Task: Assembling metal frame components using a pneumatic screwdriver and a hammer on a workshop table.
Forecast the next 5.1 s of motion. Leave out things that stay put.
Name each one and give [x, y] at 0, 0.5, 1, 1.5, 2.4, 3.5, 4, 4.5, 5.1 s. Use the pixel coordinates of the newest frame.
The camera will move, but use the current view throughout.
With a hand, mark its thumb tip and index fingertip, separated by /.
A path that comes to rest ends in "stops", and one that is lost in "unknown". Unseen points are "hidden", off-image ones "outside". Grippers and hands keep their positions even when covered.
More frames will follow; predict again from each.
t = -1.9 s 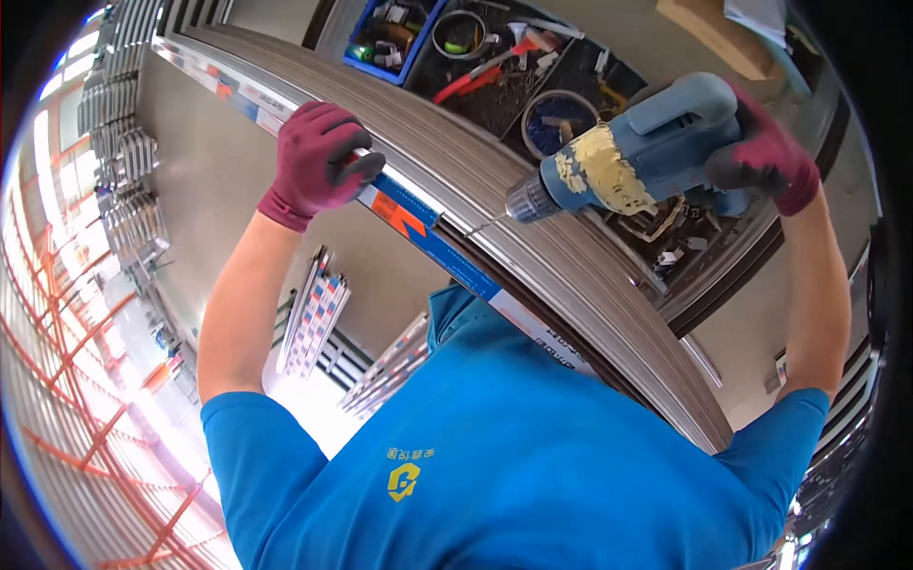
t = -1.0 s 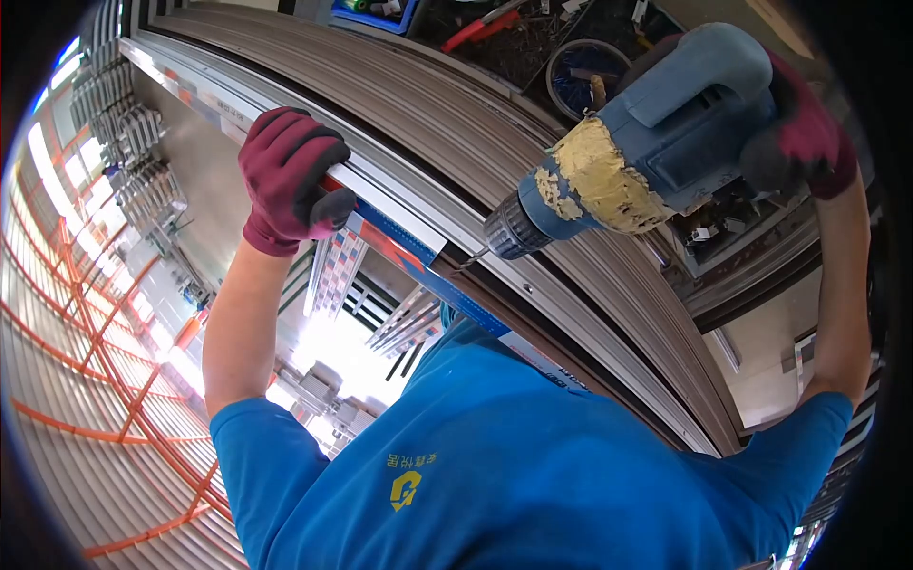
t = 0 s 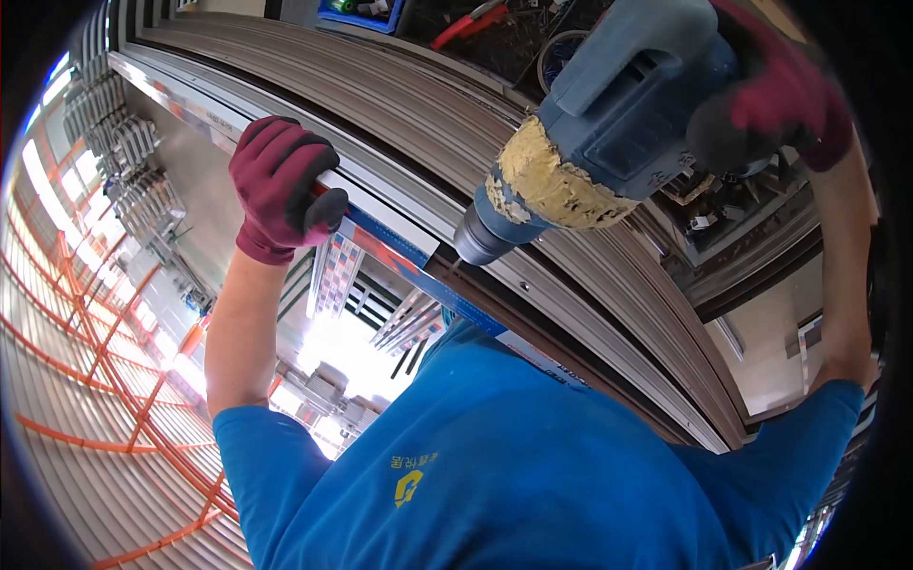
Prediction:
blue cordless drill with yellow tape: [602, 131] [590, 158] [632, 119] [613, 108] [612, 107] outside outside outside outside
left hand: [352, 192]/[325, 158] [362, 185]/[337, 150] [362, 191]/[336, 148] [359, 198]/[334, 149] [364, 193]/[339, 147] [525, 54]/[538, 33] outside outside outside
right hand: [693, 148]/[602, 96] [721, 188]/[592, 100] [718, 119]/[671, 31] [692, 101]/[660, 36] [666, 107]/[636, 81] outside [490, 2]/[500, 1] [472, 227]/[521, 189] [468, 227]/[510, 203]

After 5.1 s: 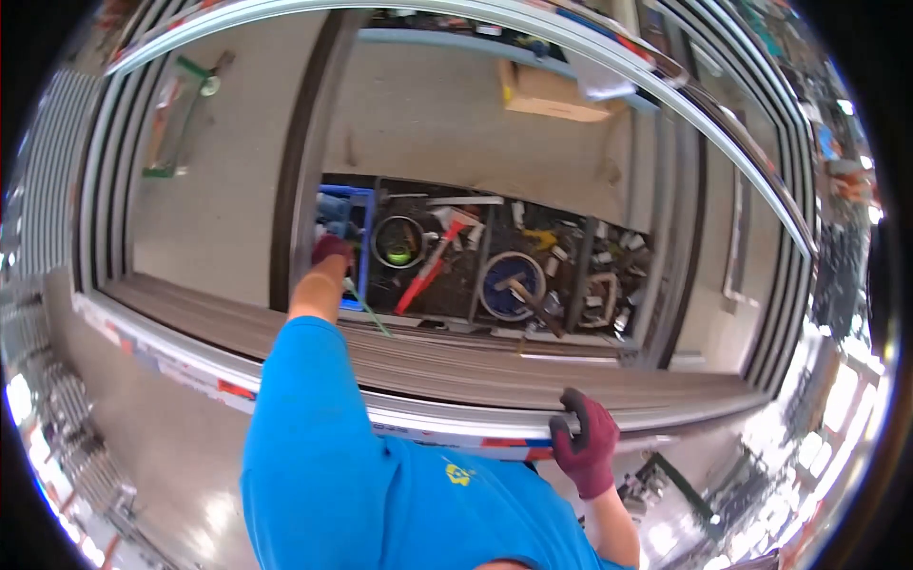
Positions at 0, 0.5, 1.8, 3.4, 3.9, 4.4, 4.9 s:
blue cordless drill with yellow tape: [334, 214] [329, 238] stops
left hand: [342, 250]/[325, 253] [472, 219]/[484, 183] outside [435, 403]/[424, 385] [447, 401]/[436, 382] [440, 402]/[430, 385] [440, 399]/[423, 381]
right hand: [549, 420]/[563, 394] [538, 425]/[559, 397] [550, 429]/[565, 396] [645, 52]/[641, 51] [632, 59]/[624, 48] [651, 67]/[654, 68] [647, 61]/[647, 62]

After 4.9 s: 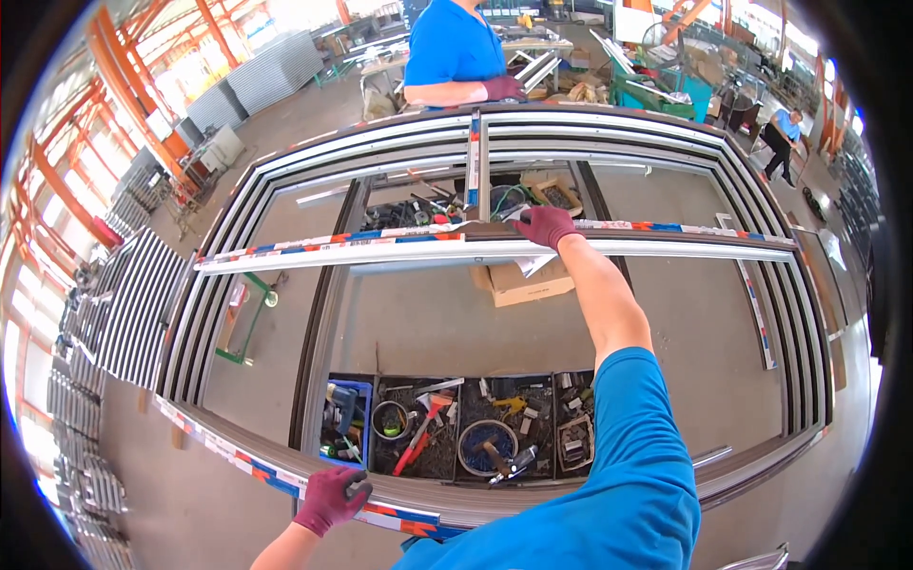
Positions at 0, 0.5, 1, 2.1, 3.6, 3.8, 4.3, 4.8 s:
short aluminum profile with printed film: [536, 73] [536, 73] [536, 73] [536, 73] [536, 73] [553, 128] [534, 184] [548, 231]
left hand: [370, 492]/[363, 480] [370, 492]/[362, 481] [366, 493]/[359, 478] [338, 497]/[340, 477] [340, 499]/[343, 477] [337, 500]/[343, 478] [342, 502]/[345, 477] [351, 489]/[351, 467]
right hand: [514, 225]/[527, 222] [529, 200]/[543, 191] [538, 209]/[554, 211] [533, 210]/[549, 216] [535, 160]/[550, 156] [532, 164]/[545, 136] [548, 196]/[558, 181] [551, 244]/[561, 232]

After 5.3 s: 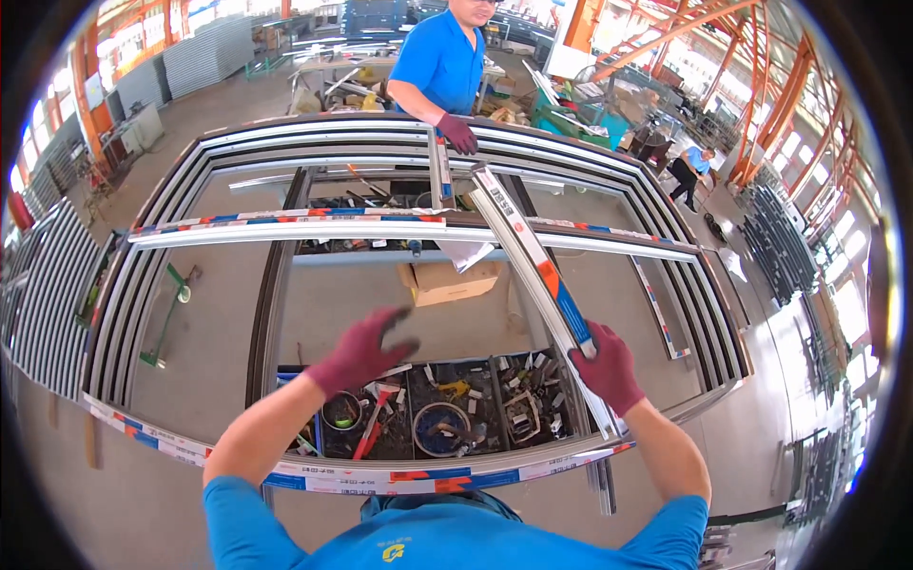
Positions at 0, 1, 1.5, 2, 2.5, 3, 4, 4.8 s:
short aluminum profile with printed film: [553, 296] [529, 376] [527, 381] [543, 387] [533, 384] [520, 364] [516, 368] [635, 333]
left hand: [411, 346]/[405, 313] [483, 252]/[489, 236] [482, 247]/[489, 243] [458, 243]/[468, 248] [515, 367]/[518, 354] [510, 296]/[516, 304] [510, 310]/[510, 314] [529, 390]/[530, 386]
right hand: [575, 352]/[587, 322] [547, 482]/[564, 457] [545, 495]/[559, 474] [545, 493]/[557, 469] [530, 459]/[556, 436] [574, 401]/[565, 392] [533, 393]/[524, 390] [623, 345]/[627, 329]

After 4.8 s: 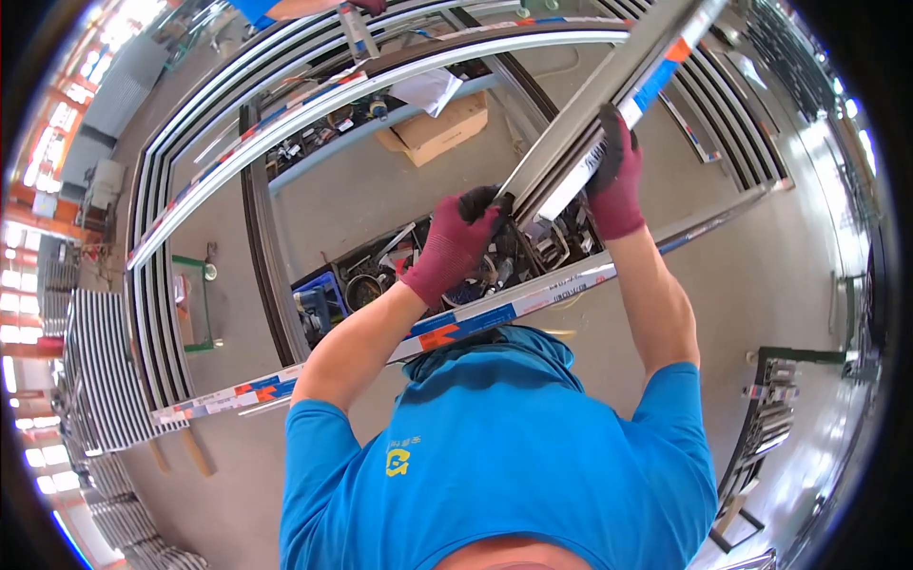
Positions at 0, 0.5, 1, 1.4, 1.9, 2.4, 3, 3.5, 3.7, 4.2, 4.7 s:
short aluminum profile with printed film: [606, 107] [649, 105] [616, 133] [616, 154] [614, 174] [604, 195] [640, 183] [638, 178] [639, 178] [664, 199] [632, 166]
left hand: [497, 206]/[502, 202] [462, 159]/[456, 150] [438, 148]/[422, 137] [431, 126]/[414, 113] [426, 120]/[409, 96] [438, 120]/[423, 100] [457, 136]/[451, 114] [460, 157]/[466, 132] [462, 166]/[469, 140] [408, 211]/[405, 193] [230, 375]/[224, 364]
right hand: [599, 125]/[599, 107] [668, 129]/[660, 105] [677, 144]/[663, 108] [681, 188]/[678, 132] [690, 240]/[703, 175] [658, 262]/[689, 199] [719, 235]/[713, 183] [729, 209]/[721, 174] [729, 192]/[726, 164] [730, 181]/[726, 160] [696, 157]/[684, 141]

